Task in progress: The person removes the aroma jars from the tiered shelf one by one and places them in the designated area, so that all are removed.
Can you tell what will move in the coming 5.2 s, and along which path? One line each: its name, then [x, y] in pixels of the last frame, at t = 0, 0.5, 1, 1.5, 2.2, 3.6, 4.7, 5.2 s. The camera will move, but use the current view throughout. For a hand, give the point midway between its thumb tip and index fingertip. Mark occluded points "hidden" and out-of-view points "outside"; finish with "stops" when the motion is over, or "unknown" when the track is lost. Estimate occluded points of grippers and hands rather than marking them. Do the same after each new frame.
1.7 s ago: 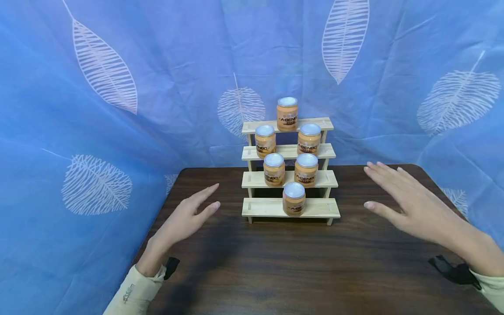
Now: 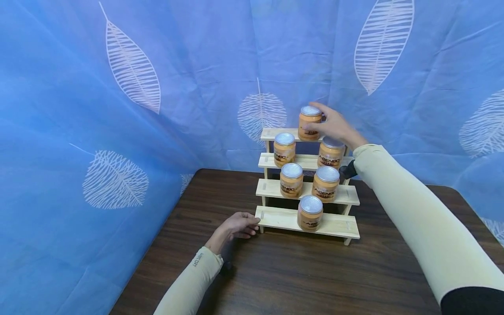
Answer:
orange aroma jar with white lid: [310, 123] [309, 124] [312, 122] [340, 105] [401, 146] [378, 205] [374, 207] [374, 207]
right hand: [312, 113] [310, 114] [312, 111] [342, 94] [405, 136] [379, 196] [385, 175] [372, 126]

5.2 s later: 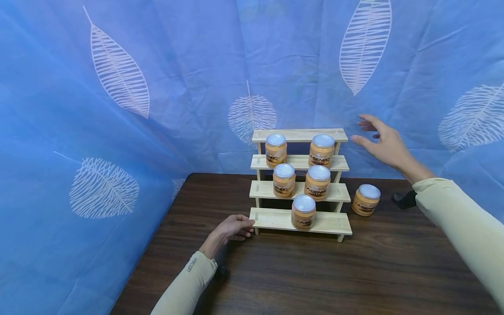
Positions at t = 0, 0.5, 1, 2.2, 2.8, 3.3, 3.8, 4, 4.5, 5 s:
orange aroma jar with white lid: [276, 151] [276, 151] [276, 151] [275, 151] [283, 134] [327, 115] [377, 125] [391, 134] [411, 158] [409, 189]
right hand: [359, 125] [307, 115] [278, 130] [275, 144] [284, 125] [329, 103] [379, 112] [393, 122] [415, 147] [415, 180]

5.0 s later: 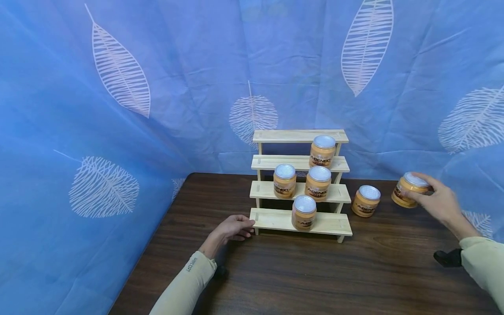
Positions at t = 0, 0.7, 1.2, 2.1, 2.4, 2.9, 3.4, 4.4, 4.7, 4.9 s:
orange aroma jar with white lid: [409, 190] [399, 206] stops
right hand: [415, 181] [404, 197] [402, 197] [407, 185] [407, 167] [384, 150] [353, 143] [328, 145] stops

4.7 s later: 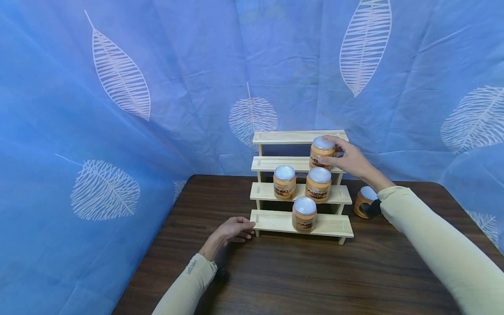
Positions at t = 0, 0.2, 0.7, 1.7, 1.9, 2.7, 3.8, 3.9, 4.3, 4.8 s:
orange aroma jar with white lid: [322, 152] [322, 152] [323, 152] [322, 152] [322, 153] [334, 150] [373, 148] [375, 149] [376, 159] [380, 178]
right hand: [327, 146] [326, 147] [326, 147] [326, 147] [326, 147] [338, 141] [381, 140] [383, 141] [384, 150] [390, 170]

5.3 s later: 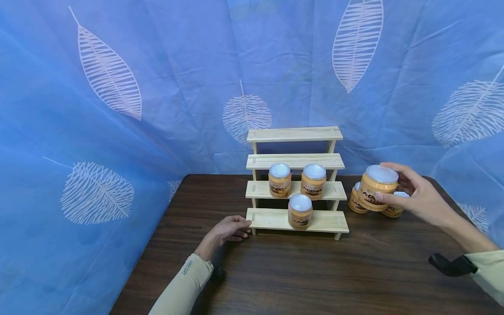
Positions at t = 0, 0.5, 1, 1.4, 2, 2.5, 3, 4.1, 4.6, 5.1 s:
orange aroma jar with white lid: [376, 188] [372, 197] [371, 208] [371, 213] [366, 216] [364, 216] stops
right hand: [386, 179] [381, 188] [381, 201] [378, 206] [374, 210] [373, 210] [372, 210] [324, 153] [296, 161] [284, 172]

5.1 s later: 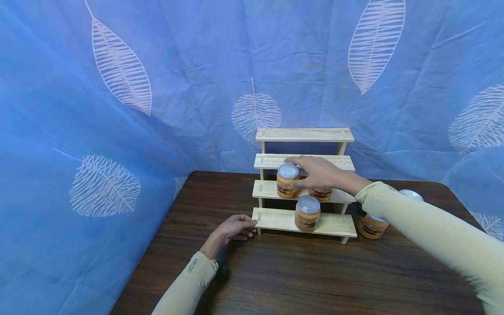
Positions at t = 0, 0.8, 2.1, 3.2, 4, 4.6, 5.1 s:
orange aroma jar with white lid: [288, 181] [288, 181] [296, 153] [320, 149] [345, 151] [362, 154] [376, 162]
right hand: [293, 173] [290, 175] [299, 145] [324, 141] [350, 142] [367, 146] [383, 154]

